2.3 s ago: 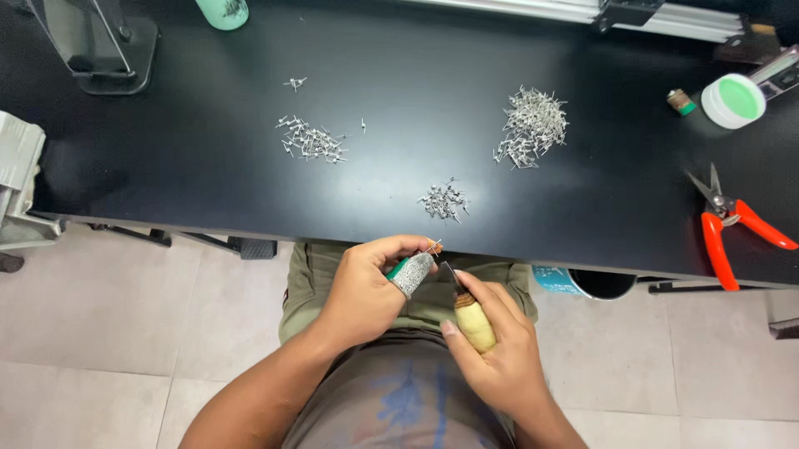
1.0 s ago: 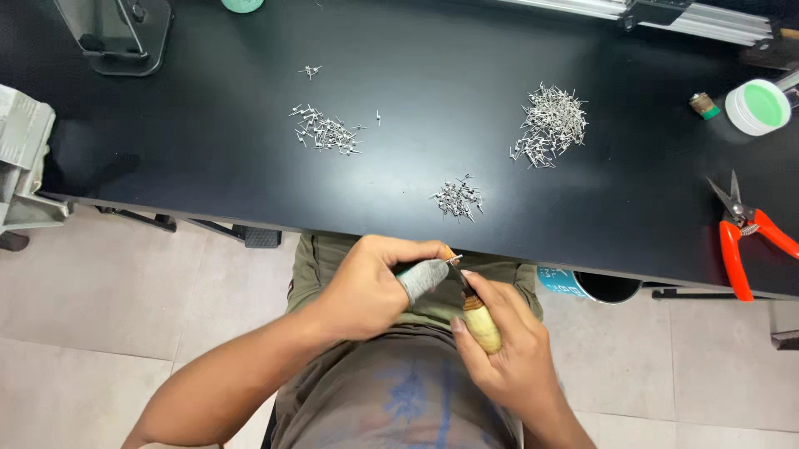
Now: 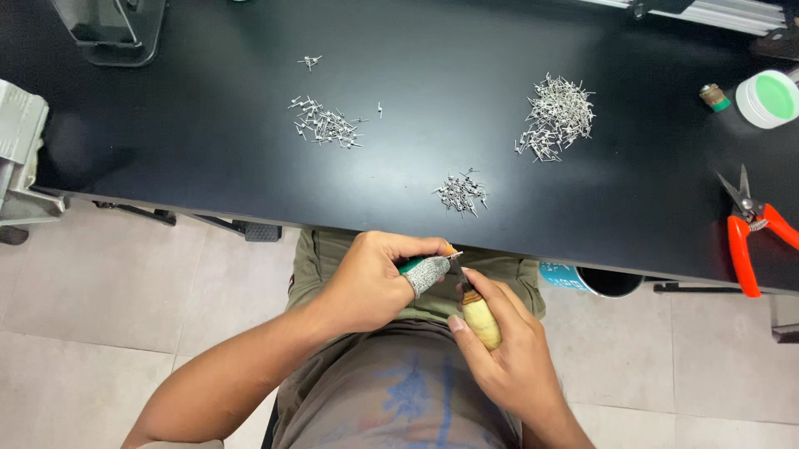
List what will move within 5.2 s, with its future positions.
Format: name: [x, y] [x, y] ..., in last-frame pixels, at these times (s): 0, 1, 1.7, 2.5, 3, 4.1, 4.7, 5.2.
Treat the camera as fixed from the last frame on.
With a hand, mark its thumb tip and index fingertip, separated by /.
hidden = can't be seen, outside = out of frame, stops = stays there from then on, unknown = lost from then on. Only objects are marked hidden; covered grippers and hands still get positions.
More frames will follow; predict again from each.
knife with pale wooden handle: [474, 307] [482, 309] [477, 306] [521, 358] [590, 247] [564, 241] [533, 276] [488, 309]
green-handled pliers: [411, 264] [414, 276] [410, 273] [420, 353] hidden hidden [432, 280] [419, 268]
yellow-handled pliers: hidden hidden hidden [488, 353] hidden [531, 230] hidden hidden
small metal pin: [454, 256] [447, 257] [447, 253] [428, 368] hidden hidden [482, 271] [464, 249]
left hand: [437, 272]/[456, 256] [434, 278]/[435, 245] [433, 271]/[441, 258] [418, 359]/[411, 363] [370, 228]/[364, 234] [465, 260]/[487, 251] [476, 278]/[489, 267] [457, 267]/[467, 248]
right hand: [456, 320]/[463, 272] [465, 322]/[467, 274] [470, 312]/[473, 268] [487, 351]/[470, 342] [542, 244]/[576, 206] [500, 250]/[528, 219] [485, 283]/[515, 251] [468, 315]/[478, 270]

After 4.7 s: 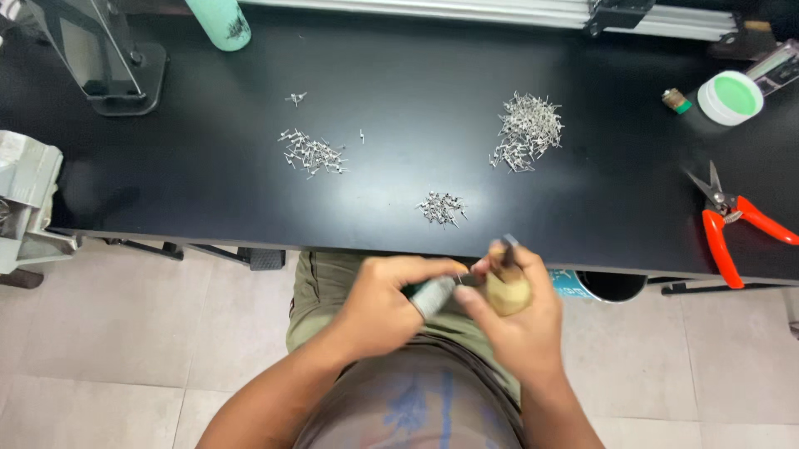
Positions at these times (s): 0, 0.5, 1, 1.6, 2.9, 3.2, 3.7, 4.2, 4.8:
knife with pale wooden handle: [508, 279] [469, 314] [467, 311] [464, 312] [456, 318] [531, 248] [470, 202] [544, 236] [503, 286]
green-handled pliers: [412, 289] [400, 280] hidden hidden [395, 272] [361, 241] [306, 198] [415, 281] [402, 280]
small metal pin: [459, 278] [442, 259] [442, 254] [439, 261] [437, 261] [397, 223] [334, 177] hidden hidden
left hand: [452, 284]/[464, 274] [436, 276]/[444, 258] [397, 280]/[436, 251] [422, 278]/[438, 266] [413, 276]/[436, 263] [374, 240]/[394, 227] [321, 202]/[328, 160] [434, 274]/[447, 264] [435, 284]/[452, 266]
right hand: [464, 290]/[489, 257] [451, 321]/[457, 278] [451, 320]/[457, 276] [449, 317]/[453, 278] [439, 333]/[443, 288] [486, 259]/[517, 214] [466, 218]/[468, 197] [489, 242]/[514, 215] [462, 291]/[485, 262]

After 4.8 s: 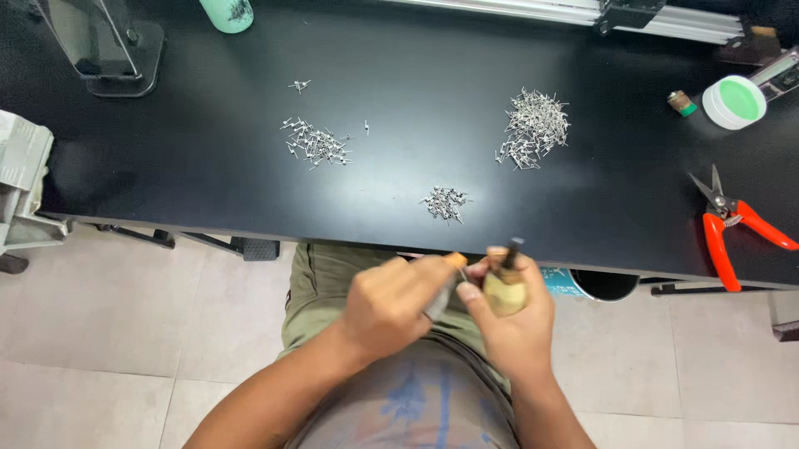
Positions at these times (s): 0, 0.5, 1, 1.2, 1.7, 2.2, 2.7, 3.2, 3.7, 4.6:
knife with pale wooden handle: [507, 283] [459, 308] [459, 305] [458, 304] [459, 305] [461, 309] [462, 308] [468, 308] [463, 305] [461, 309]
green-handled pliers: [406, 275] [396, 273] [393, 270] [391, 268] [388, 265] [391, 267] [397, 275] hidden hidden [399, 283]
small metal pin: [463, 274] [432, 254] [436, 251] [435, 249] [433, 255] [430, 251] [437, 258] [430, 252] stops
left hand: [441, 280]/[459, 262] [426, 271]/[436, 250] [402, 272]/[433, 246] [397, 265]/[428, 243] [424, 268]/[434, 262] [416, 268]/[435, 256] [409, 277]/[435, 257] [402, 273]/[424, 251] [388, 294]/[423, 266] [419, 272]/[423, 260]
right hand: [466, 287]/[490, 259] [440, 317]/[446, 274] [443, 316]/[448, 273] [443, 313]/[447, 270] [444, 314]/[447, 272] [445, 321]/[446, 278] [447, 320]/[450, 276] [450, 320]/[452, 276] [446, 319]/[446, 277] [463, 309]/[459, 271]

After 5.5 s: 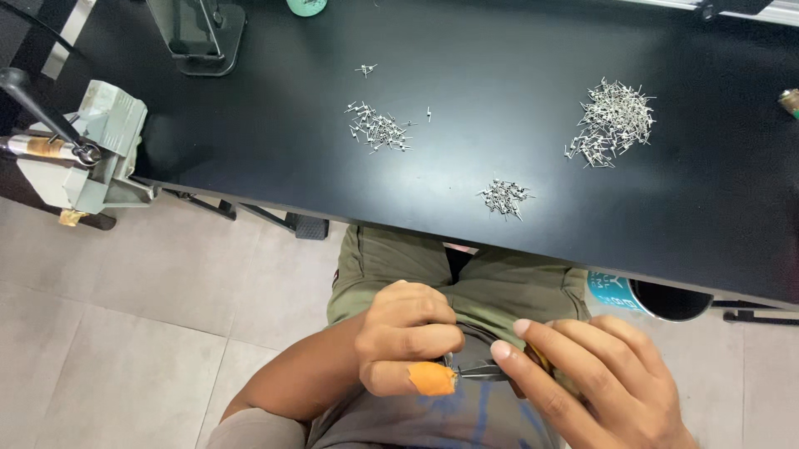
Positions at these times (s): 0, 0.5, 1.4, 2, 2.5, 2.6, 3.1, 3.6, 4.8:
knife with pale wooden handle: [539, 365] [548, 370] [537, 186] [516, 162] [651, 191] [627, 242] [575, 305] [522, 313] [512, 314]
green-handled pliers: [448, 359] [446, 345] [352, 171] [397, 256] [456, 280] [459, 283] [472, 302] [453, 270] [448, 272]
yellow-handled pliers: [521, 363] [552, 334] hidden hidden [622, 180] [597, 229] hidden hidden hidden
small metal pin: [457, 373] [456, 355] hidden hidden hidden hidden hidden hidden hidden
left hand: [444, 368]/[437, 369] [436, 348]/[420, 356] [382, 160]/[375, 127] [430, 256]/[436, 228] [481, 279]/[501, 256] [489, 285]/[515, 265] [508, 302]/[529, 287] [488, 272]/[497, 255] [483, 270]/[495, 258]
right hand: [526, 364]/[503, 350] [542, 346]/[529, 323] [532, 202]/[529, 183] [512, 180]/[514, 160] [579, 200]/[617, 174] [575, 245]/[603, 221] [520, 297]/[549, 279] [493, 322]/[511, 277] [494, 323]/[502, 279]

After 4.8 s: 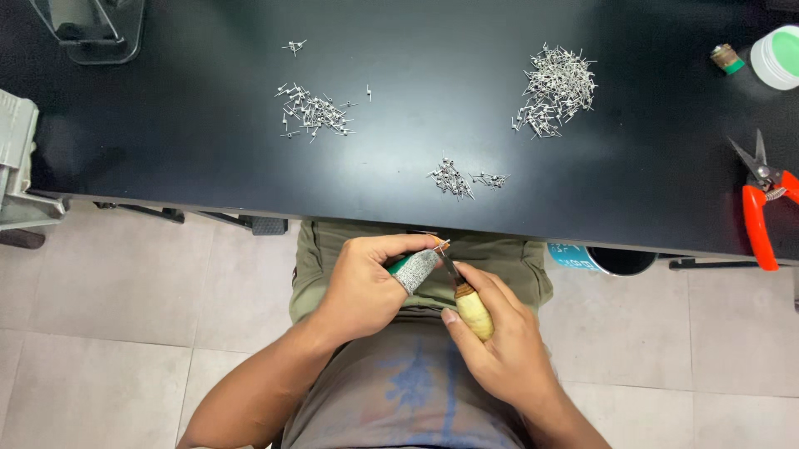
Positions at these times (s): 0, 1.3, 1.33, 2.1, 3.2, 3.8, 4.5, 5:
green-handled pliers: [398, 266] [396, 259] [394, 257] [401, 263] [401, 276] [396, 273] [386, 360] [389, 353]
yellow-handled pliers: hidden hidden hidden hidden hidden hidden [476, 345] [460, 349]
small metal pin: [443, 244] [442, 244] [443, 244] [444, 244] [431, 251] [420, 293] [399, 372] [401, 364]
left hand: [434, 260]/[446, 246] [428, 259]/[442, 246] [427, 260]/[443, 249] [411, 267]/[441, 243] [419, 271]/[428, 241] [423, 256]/[424, 249] [381, 365]/[375, 371] [384, 361]/[379, 365]
right hand: [451, 312]/[455, 265] [450, 307]/[456, 262] [450, 306]/[455, 262] [453, 308]/[456, 266] [452, 311]/[453, 266] [461, 306]/[459, 263] [474, 355]/[454, 339] [457, 351]/[445, 335]

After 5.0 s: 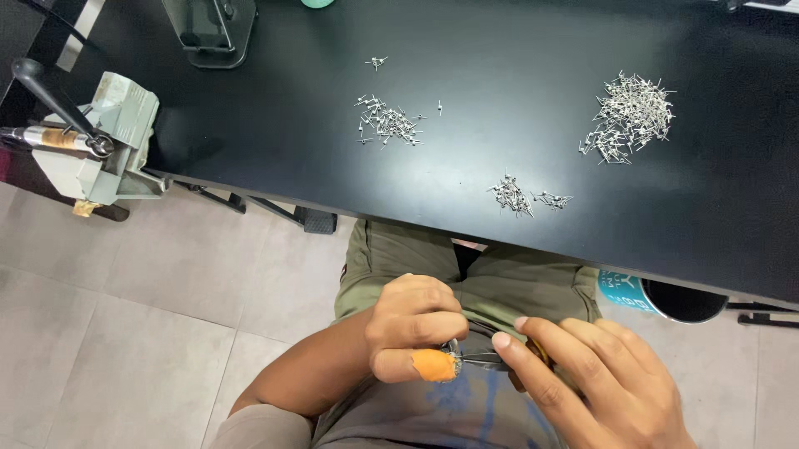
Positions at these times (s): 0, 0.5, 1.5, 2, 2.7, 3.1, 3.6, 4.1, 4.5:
knife with pale wooden handle: hidden hidden [561, 171] [675, 233] [603, 293] [586, 297] [529, 310] [523, 307] [523, 306]
green-handled pliers: [451, 345] [452, 340] [363, 128] hidden hidden hidden [457, 259] [458, 263] [450, 256]
yellow-handled pliers: [519, 353] [551, 339] [614, 255] [639, 221] [577, 279] [565, 281] hidden hidden hidden
left hand: [446, 351]/[439, 355] [448, 339]/[432, 348] [375, 128]/[379, 83] [489, 260]/[515, 251] [499, 284]/[531, 284] [490, 290]/[533, 271] [486, 262]/[503, 241] [485, 265]/[505, 243] [487, 259]/[501, 253]
right hand: [516, 355]/[506, 337] [542, 347]/[530, 323] [549, 191]/[553, 163] [612, 224]/[651, 198] [550, 285]/[573, 272] [536, 282]/[560, 273] [498, 319]/[516, 274] [500, 313]/[513, 270] [505, 311]/[514, 269]

